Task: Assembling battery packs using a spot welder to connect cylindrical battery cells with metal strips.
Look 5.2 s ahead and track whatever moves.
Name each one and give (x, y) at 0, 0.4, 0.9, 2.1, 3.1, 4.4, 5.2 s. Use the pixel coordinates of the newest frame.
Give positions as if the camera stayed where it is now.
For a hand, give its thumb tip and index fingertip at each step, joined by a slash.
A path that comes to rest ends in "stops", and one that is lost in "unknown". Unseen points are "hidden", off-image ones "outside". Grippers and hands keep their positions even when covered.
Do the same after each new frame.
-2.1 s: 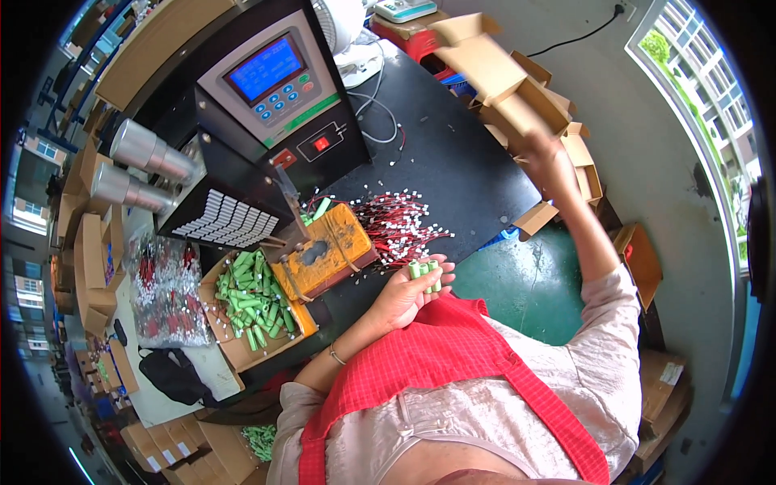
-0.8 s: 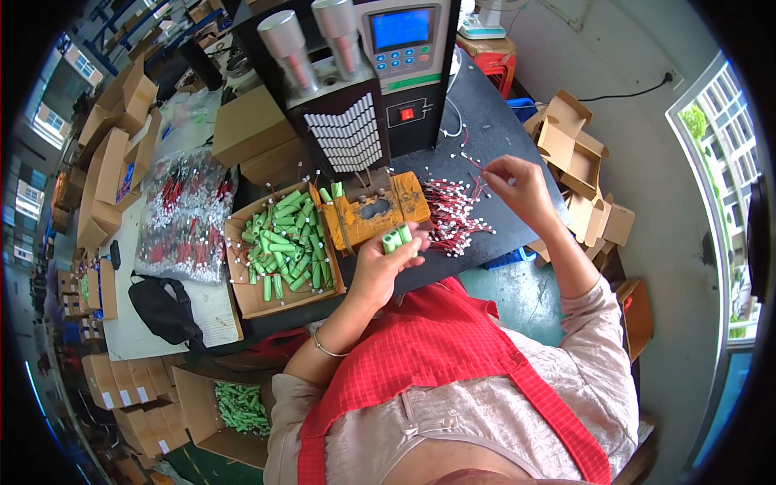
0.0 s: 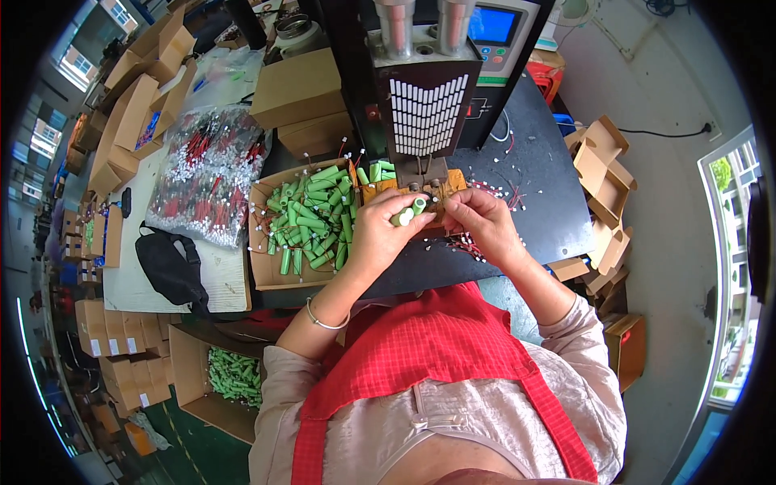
handful of green battery cells: (409, 212) (411, 200) (396, 212) (288, 202) (403, 203) (399, 215) (402, 200)
red wire with white connector: (441, 205) (435, 191) (440, 218) hidden hidden hidden hidden
red wire with white connector: hidden hidden hidden (522, 173) (431, 198) (440, 222) (430, 192)
left hand: (429, 216)/(423, 199) (421, 205)/(416, 194) (414, 215)/(412, 204) (305, 198)/(303, 186) (419, 205)/(413, 190) (416, 222)/(414, 201) (412, 204)/(411, 193)
right hand: (451, 203)/(446, 209) (437, 191)/(434, 201) (449, 219)/(443, 223) (522, 179)/(523, 175) (439, 203)/(443, 204) (459, 214)/(451, 224) (433, 194)/(429, 206)

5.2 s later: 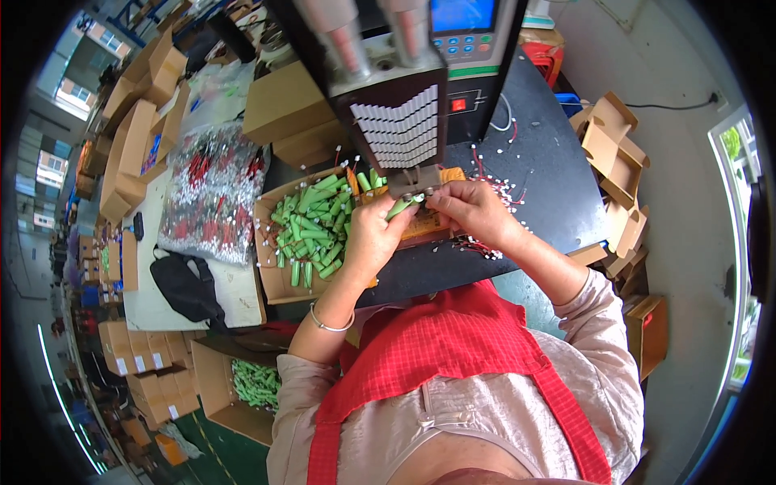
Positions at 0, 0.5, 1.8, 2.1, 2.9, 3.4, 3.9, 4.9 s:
handful of green battery cells: (404, 206) (294, 231) (417, 203) (417, 201) (407, 229) (414, 203) (413, 201) hidden
red wire with white connector: hidden hidden (432, 198) (433, 195) (453, 241) (435, 198) (431, 200) hidden
left hand: (414, 209)/(412, 198) (306, 228)/(301, 216) (421, 214)/(418, 196) (421, 211)/(417, 195) (412, 234)/(414, 212) (416, 215)/(409, 199) (415, 211)/(413, 195) (323, 255)/(313, 238)
right hand: (433, 198)/(431, 210) (534, 184)/(524, 179) (437, 196)/(439, 193) (436, 195)/(439, 193) (471, 224)/(463, 238) (444, 203)/(440, 194) (431, 198)/(426, 183) (514, 164)/(512, 158)

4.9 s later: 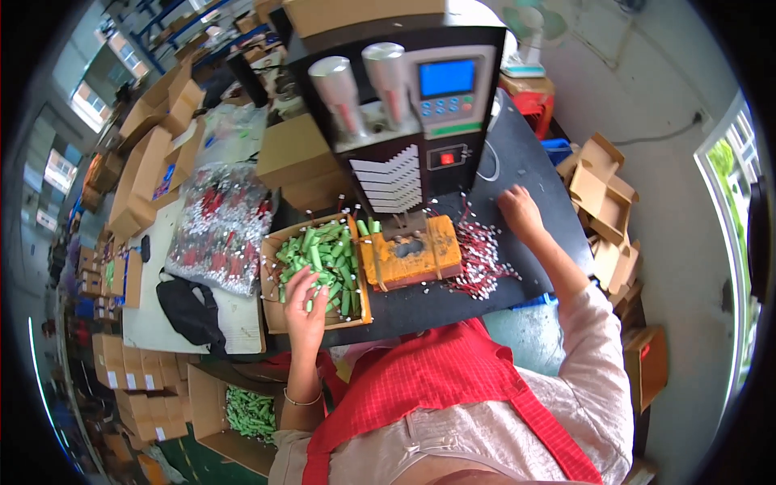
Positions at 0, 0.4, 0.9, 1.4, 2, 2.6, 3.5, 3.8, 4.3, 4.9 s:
cardboard box of green cells: (295, 152) (295, 152) (301, 146) (258, 239) (494, 308) (571, 270) (567, 269) (568, 258) (551, 205) (551, 205)
left hand: (322, 289)/(314, 274) (286, 226)/(283, 216) (270, 155)/(283, 164) (232, 267)/(242, 254) (428, 329)/(444, 299) (534, 252)/(527, 230) (544, 319)/(557, 290) (538, 292)/(549, 271) (518, 310)/(533, 305) (479, 317)/(489, 310)
right hand: (502, 208)/(500, 203) (493, 234)/(493, 231) (442, 314)/(439, 311) (373, 352)/(367, 345) (528, 312)/(500, 288) (583, 282)/(570, 280) (559, 235)/(563, 218) (572, 227)/(581, 212) (547, 210)/(549, 194) (527, 235)/(511, 226)

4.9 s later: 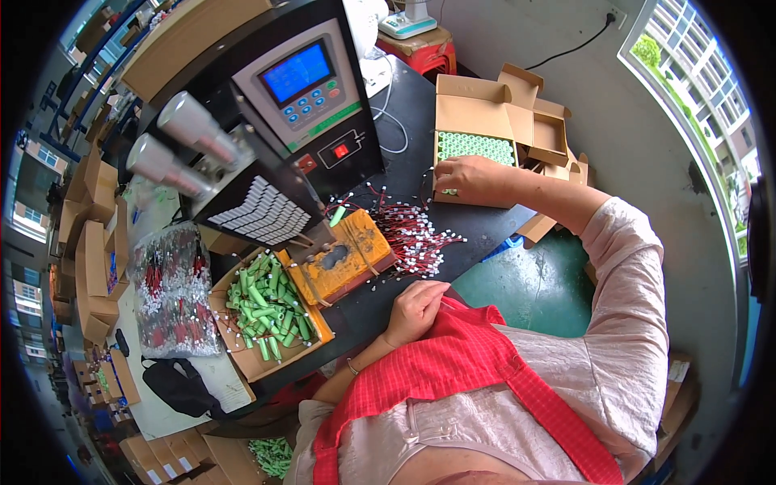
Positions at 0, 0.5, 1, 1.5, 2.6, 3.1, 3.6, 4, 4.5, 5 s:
handful of green battery cells: hidden hidden hidden hidden (444, 237) (443, 243) (408, 292) (326, 275) (329, 262) (335, 269)
red wire with white connector: hidden hidden hidden hidden hidden hidden (420, 204) (375, 221) (354, 216) (365, 227)
left hand: (438, 294)/(445, 285) (432, 297)/(437, 289) (446, 293)/(450, 285) (441, 198)/(456, 200) (440, 218)/(450, 220) (449, 235)/(450, 228) (430, 291)/(428, 281) (343, 268)/(328, 259) (338, 257)/(325, 244) (340, 261)/(331, 251)
right hand: (458, 194)/(438, 191) (459, 190)/(439, 188) (465, 189)/(444, 188) (454, 195)/(448, 189) (449, 187)/(445, 182) (423, 210)/(420, 200) (406, 190)/(408, 191) (375, 226)/(376, 224) (345, 234)/(349, 234) (360, 215)/(358, 231)

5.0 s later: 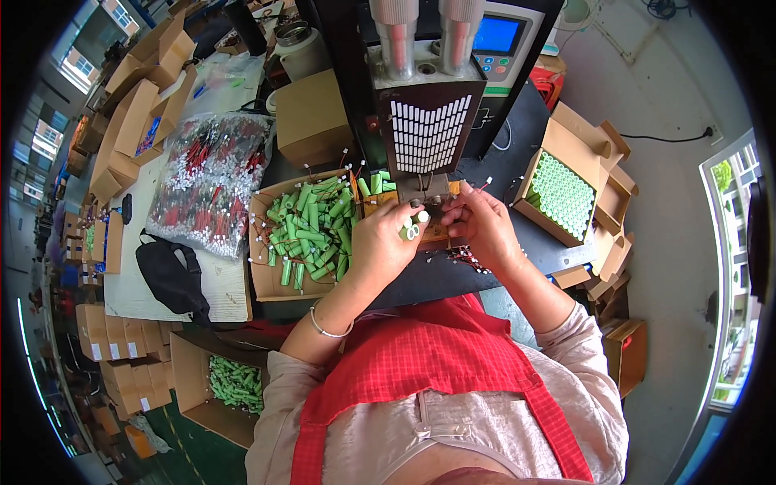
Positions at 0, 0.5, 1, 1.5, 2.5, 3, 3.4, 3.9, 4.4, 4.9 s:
handful of green battery cells: (413, 226) (459, 247) (410, 233) (407, 220) (345, 244) (388, 264) (415, 266) (421, 253) (409, 237) (411, 213)
red wire with white connector: (461, 201) (497, 204) (471, 220) (451, 210) hidden hidden hidden hidden hidden hidden
red wire with white connector: hidden hidden hidden hidden hidden hidden (505, 214) (460, 252) (442, 233) (434, 205)
left hand: (422, 221)/(418, 207) (473, 247)/(468, 237) (434, 236)/(423, 220) (421, 217)/(411, 207) (348, 238)/(353, 217) (395, 261)/(405, 246) (429, 266)/(434, 252) (442, 257)/(439, 240) (432, 240)/(429, 225) (420, 218)/(415, 206)
right hand: (463, 187)/(451, 202) (495, 205)/(502, 208) (461, 215)/(457, 218) (442, 211)/(441, 215) (526, 195)/(532, 195) (510, 219)/(515, 223) (507, 224)/(508, 226) (474, 253)/(470, 260) (452, 241)/(453, 236) (435, 214)/(436, 219)

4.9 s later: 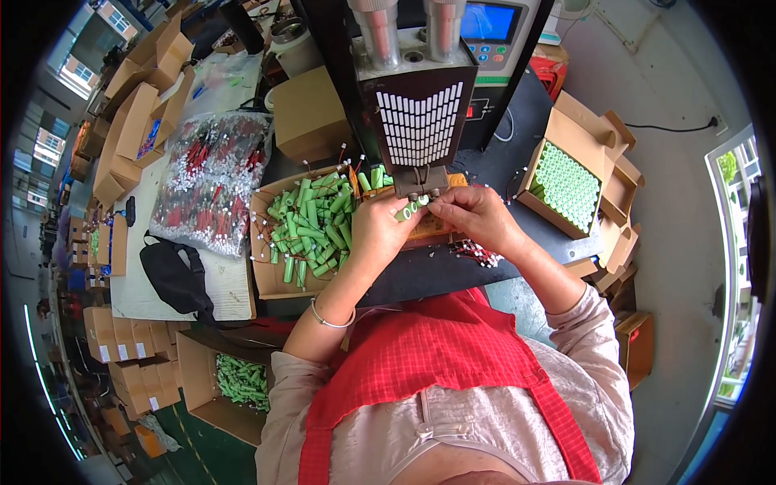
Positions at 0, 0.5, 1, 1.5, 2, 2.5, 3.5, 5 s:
handful of green battery cells: (411, 207) (399, 222) (400, 213) (406, 214) (343, 209) (423, 287) (451, 292) (434, 248)
red wire with white connector: (434, 199) (466, 242) (445, 212) (443, 204) hidden hidden hidden hidden
red wire with white connector: hidden hidden hidden hidden hidden hidden (532, 192) (480, 281)
left hand: (421, 212)/(415, 200) (418, 226)/(416, 217) (416, 214)/(410, 205) (416, 212)/(411, 205) (359, 208)/(352, 191) (437, 294)/(441, 282) (465, 298)/(471, 292) (453, 253)/(452, 237)
right hand: (435, 208)/(436, 214) (457, 247)/(454, 244) (445, 215)/(448, 216) (438, 203)/(438, 207) (440, 221)/(442, 214) (505, 208)/(505, 205) (549, 197)/(544, 192) (500, 265)/(502, 248)

